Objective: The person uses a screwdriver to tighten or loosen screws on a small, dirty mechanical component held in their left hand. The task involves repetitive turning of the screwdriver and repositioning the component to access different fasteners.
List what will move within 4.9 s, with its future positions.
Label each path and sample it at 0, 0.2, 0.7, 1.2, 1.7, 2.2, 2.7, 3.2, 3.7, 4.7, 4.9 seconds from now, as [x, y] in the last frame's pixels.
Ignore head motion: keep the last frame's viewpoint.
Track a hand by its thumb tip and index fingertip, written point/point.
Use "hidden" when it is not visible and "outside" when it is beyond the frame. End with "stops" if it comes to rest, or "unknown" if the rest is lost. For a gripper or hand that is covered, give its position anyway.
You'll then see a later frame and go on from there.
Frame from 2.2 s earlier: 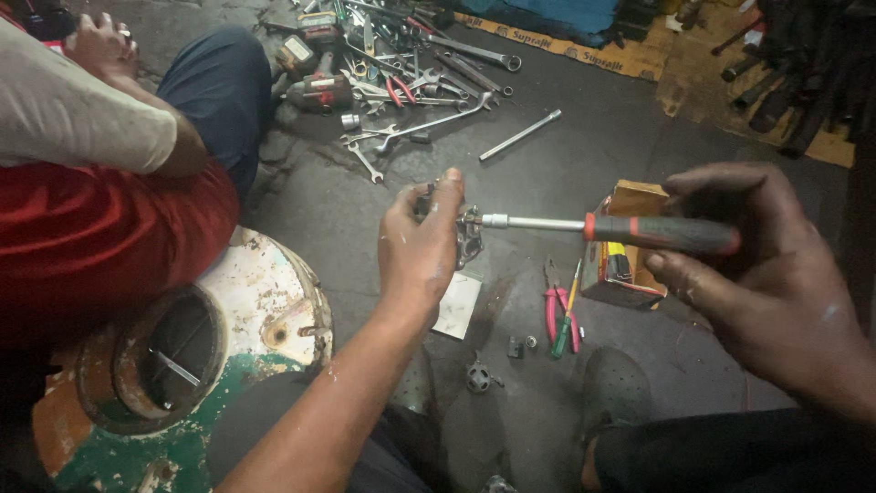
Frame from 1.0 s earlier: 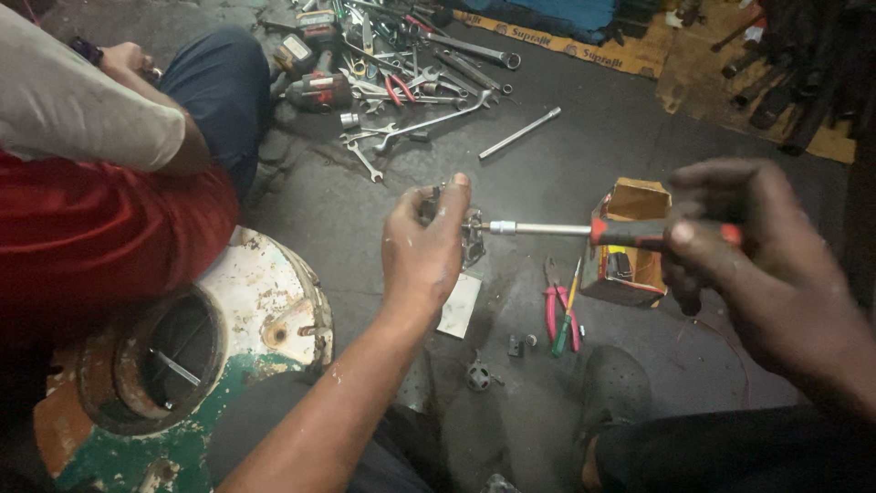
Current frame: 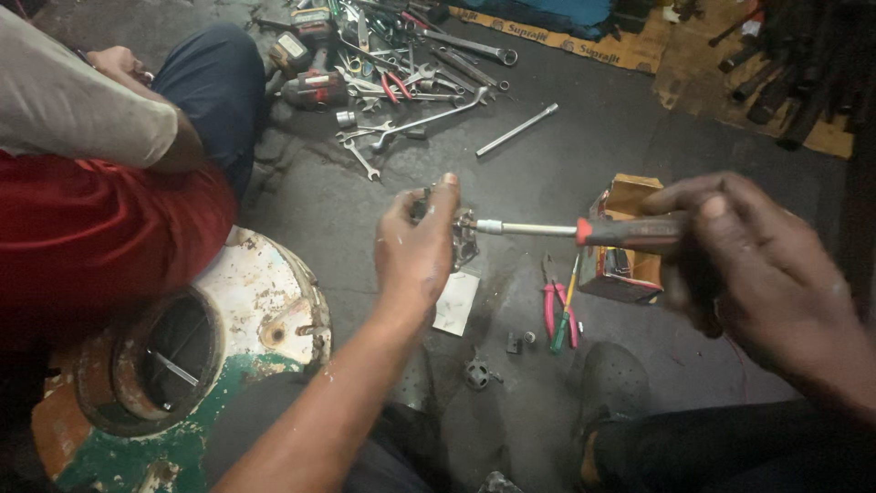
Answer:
screwdriver with red and black handle: [597, 231] [604, 221] [596, 224] [591, 238] [612, 287] [581, 264] [574, 263] [601, 251] [518, 273] [638, 208] [628, 193]
small dirty metal mechanical component: [457, 231] [459, 230] [456, 230] [456, 229] [459, 229] [504, 269] [507, 275] [501, 251] [501, 190] [500, 197] [488, 210]
left hand: [449, 179]/[447, 203] [451, 176]/[451, 201] [446, 175]/[448, 200] [445, 169]/[447, 194] [428, 166]/[452, 195] [511, 215]/[496, 228] [525, 223]/[492, 230] [495, 192]/[497, 212] [456, 122]/[484, 133] [462, 128]/[480, 165] [453, 141]/[473, 168]
right hand: [695, 209]/[663, 197] [683, 239]/[683, 195] [667, 246]/[669, 196] [646, 267]/[639, 238] [596, 321]/[573, 309] [529, 256]/[530, 280] [535, 283]/[541, 273] [560, 269]/[565, 261] [477, 270]/[486, 264] [610, 199]/[607, 199] [627, 214]/[613, 187]

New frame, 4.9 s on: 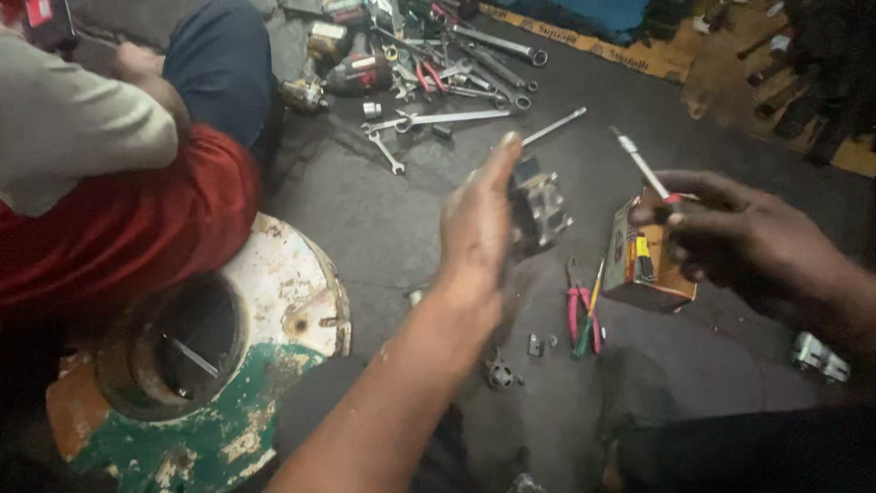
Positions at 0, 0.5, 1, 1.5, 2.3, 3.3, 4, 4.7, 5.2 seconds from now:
screwdriver with red and black handle: [669, 200] [642, 254] [635, 273] [637, 275] [639, 285] [637, 291] [656, 262] [623, 274] [647, 230]
small dirty metal mechanical component: [535, 210] [504, 214] [505, 217] [507, 214] [512, 225] [508, 219] [501, 216] [486, 205] [485, 207]
left hand: [507, 138]/[521, 167] [486, 149]/[492, 162] [494, 156]/[504, 170] [496, 156]/[503, 173] [516, 166]/[521, 173] [527, 181]/[520, 184] [503, 150]/[510, 162] [501, 171]/[491, 176] [477, 148]/[489, 159]
right hand: [669, 221]/[652, 194] [638, 289]/[616, 228] [645, 307]/[613, 253] [640, 307]/[608, 250] [660, 280]/[623, 270] [638, 312]/[609, 275] [707, 268]/[643, 227] [647, 292]/[619, 248] [752, 241]/[669, 220]

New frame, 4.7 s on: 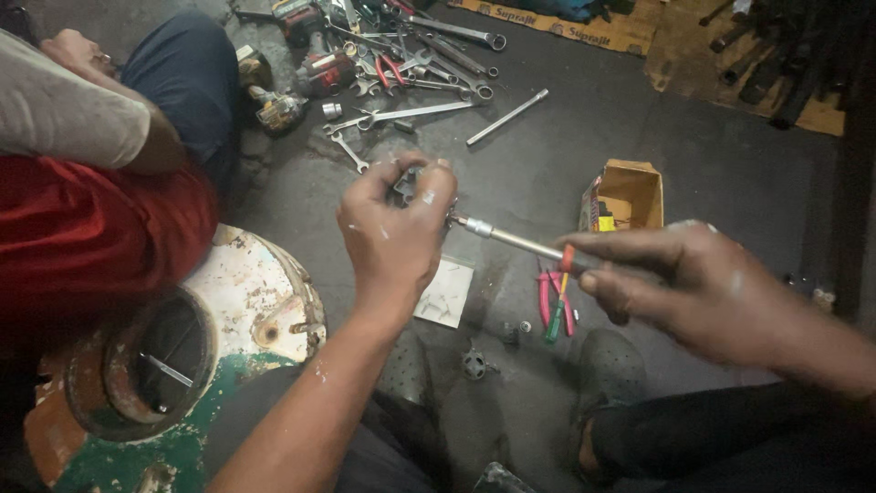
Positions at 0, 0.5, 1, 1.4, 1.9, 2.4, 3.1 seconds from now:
screwdriver with red and black handle: [571, 259] [582, 214] [572, 245] [573, 231] [559, 252] [569, 229] [569, 225]
left hand: [437, 166]/[431, 171] [408, 144]/[423, 154] [409, 149]/[419, 151] [402, 144]/[418, 152] [405, 158]/[413, 164] stops
right hand: [594, 275]/[567, 233] [676, 218]/[606, 201] [614, 283]/[594, 225] [620, 266]/[586, 224] [585, 286]/[567, 239] [654, 224]/[602, 219] [644, 229]/[602, 230]

